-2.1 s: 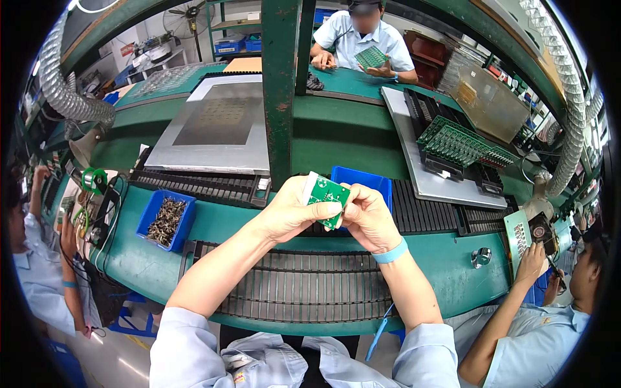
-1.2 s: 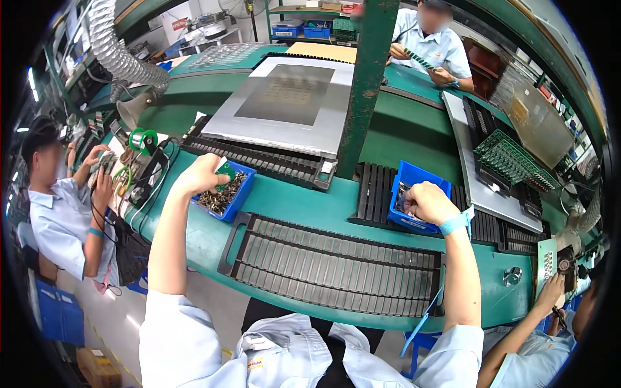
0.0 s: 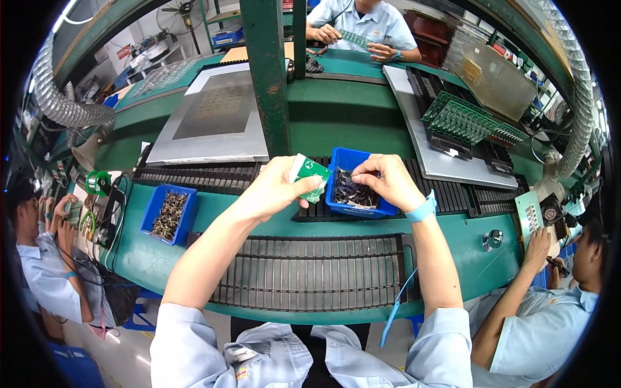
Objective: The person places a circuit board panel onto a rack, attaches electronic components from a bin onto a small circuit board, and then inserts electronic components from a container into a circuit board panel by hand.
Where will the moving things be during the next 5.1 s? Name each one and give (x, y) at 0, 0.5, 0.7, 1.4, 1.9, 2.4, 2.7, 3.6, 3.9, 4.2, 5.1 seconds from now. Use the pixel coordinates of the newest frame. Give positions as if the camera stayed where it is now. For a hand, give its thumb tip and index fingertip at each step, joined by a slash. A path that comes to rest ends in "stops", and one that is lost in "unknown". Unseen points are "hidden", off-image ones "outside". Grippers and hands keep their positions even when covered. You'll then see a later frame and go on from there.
small green circuit board with white edge: (310, 178) (331, 171) (341, 168) (345, 168) (296, 166) (156, 197) (229, 183) (337, 166) (336, 162) (338, 170) (159, 185)
left hand: (318, 181)/(314, 182) (342, 172)/(340, 170) (352, 166)/(352, 163) (361, 177)/(355, 167) (311, 183)/(304, 171) (155, 208)/(152, 203) (222, 196)/(217, 192) (349, 162)/(349, 161) (352, 167)/(348, 159) (353, 182)/(350, 170) (153, 202)/(151, 198)
right hand: (361, 180)/(359, 176) (365, 171)/(360, 172) (366, 168)/(365, 169) (367, 178)/(370, 178) (357, 176)/(358, 172) (352, 196)/(353, 192) (361, 184)/(358, 182) (364, 173)/(360, 170) (362, 173)/(360, 172) (358, 186)/(363, 179) (377, 176)/(383, 184)

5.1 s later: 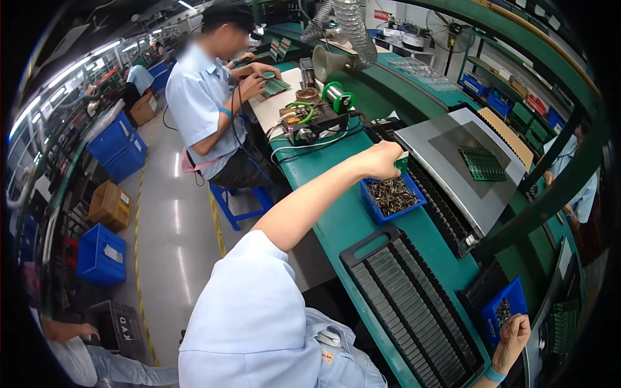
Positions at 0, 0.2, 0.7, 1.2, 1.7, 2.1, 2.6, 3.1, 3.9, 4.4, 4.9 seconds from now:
small green circuit board with white edge: (401, 163) (404, 156) (514, 317) (485, 303) (503, 312) stops
green circuit board panel: (482, 164) (482, 164) (482, 164) (467, 162) (467, 159) (451, 168) (436, 323) (427, 327) stops
left hand: (394, 172)/(392, 167) (400, 166)/(391, 162) (517, 308)/(515, 302) (462, 149)/(454, 144) (460, 150)/(455, 147) (424, 153)/(425, 152) (389, 319)/(388, 314) (394, 329)/(389, 313) (385, 193)/(386, 186) (385, 205)/(391, 199) (380, 200)/(387, 195)
right hand: (518, 317)/(513, 324) (516, 328)/(512, 337) (524, 319)/(523, 319) (496, 304)/(499, 304) (511, 325)/(512, 327) (465, 350)/(471, 345) (445, 352)/(455, 342) (437, 351)/(445, 346) (430, 358)/(438, 352) (429, 359)/(434, 354) (430, 358)/(433, 355)

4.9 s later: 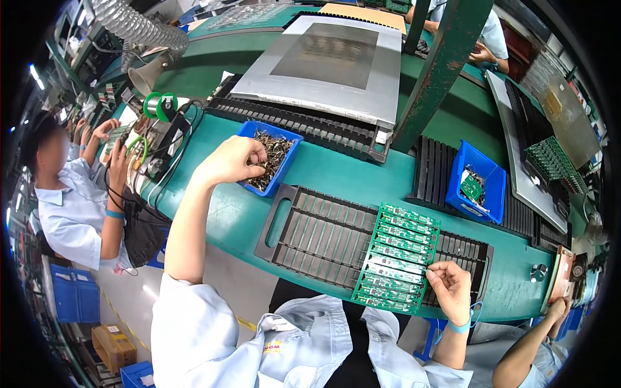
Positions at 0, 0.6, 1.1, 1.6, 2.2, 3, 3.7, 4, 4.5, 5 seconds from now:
bunch of small electronic components: hidden hidden (258, 149) (258, 142) (330, 178) (376, 183) (374, 186) (372, 188) (371, 190) hidden
left hand: (256, 172)/(259, 161) (256, 171)/(259, 164) (257, 155)/(258, 152) (256, 135)/(259, 135) (327, 175)/(327, 183) (377, 182)/(387, 190) (372, 182)/(380, 182) (373, 185)/(385, 187) (375, 182)/(387, 189) (383, 195)/(393, 203)

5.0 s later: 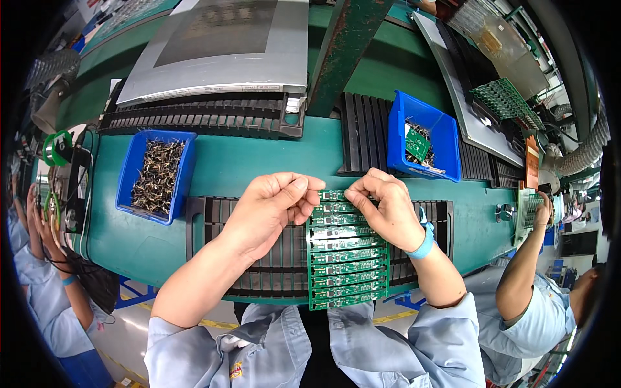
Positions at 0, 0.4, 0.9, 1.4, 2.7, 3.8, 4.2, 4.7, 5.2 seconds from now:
left hand: (308, 181)/(323, 187) (310, 183)/(323, 189) (313, 181)/(323, 191) (316, 185)/(323, 189) (289, 168)/(304, 160) (282, 215)/(293, 204) (292, 217)/(299, 212) (292, 218)/(290, 223) (295, 224)/(300, 223)
right hand: (354, 196)/(357, 198) (351, 197)/(355, 201) (350, 198)/(355, 201) (353, 195)/(354, 195) (358, 206)/(357, 203) (358, 209)/(357, 208) (356, 208)/(358, 208) (354, 205)/(356, 206) (344, 210)/(347, 204)

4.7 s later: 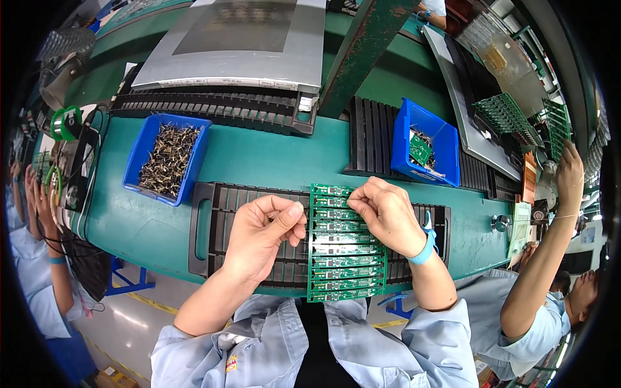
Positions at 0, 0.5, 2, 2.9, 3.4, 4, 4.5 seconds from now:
bunch of small electronic components: hidden hidden (280, 212) hidden hidden (319, 229) (299, 214)
left hand: (299, 209)/(297, 213) (302, 215)/(306, 215) (302, 214)/(310, 195) (302, 207)/(315, 215) (310, 219)/(322, 215) (313, 230)/(321, 206) (307, 216)/(315, 199)
right hand: (357, 203)/(359, 204) (348, 206)/(351, 201) (356, 216)/(360, 216) (357, 214)/(359, 213) (357, 222)/(354, 213) (333, 235)/(332, 229) (365, 225)/(365, 224)

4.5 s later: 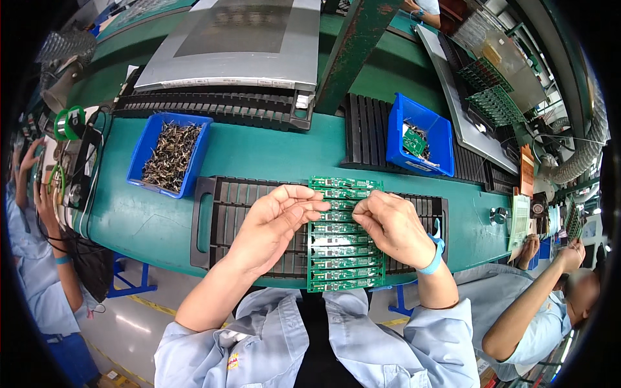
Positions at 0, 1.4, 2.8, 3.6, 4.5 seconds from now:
bunch of small electronic components: (299, 205) (280, 209) (321, 223) hidden hidden
left hand: (307, 206)/(314, 190) (277, 209)/(289, 198) (311, 221)/(315, 214) (280, 204)/(288, 191) (280, 213)/(293, 198)

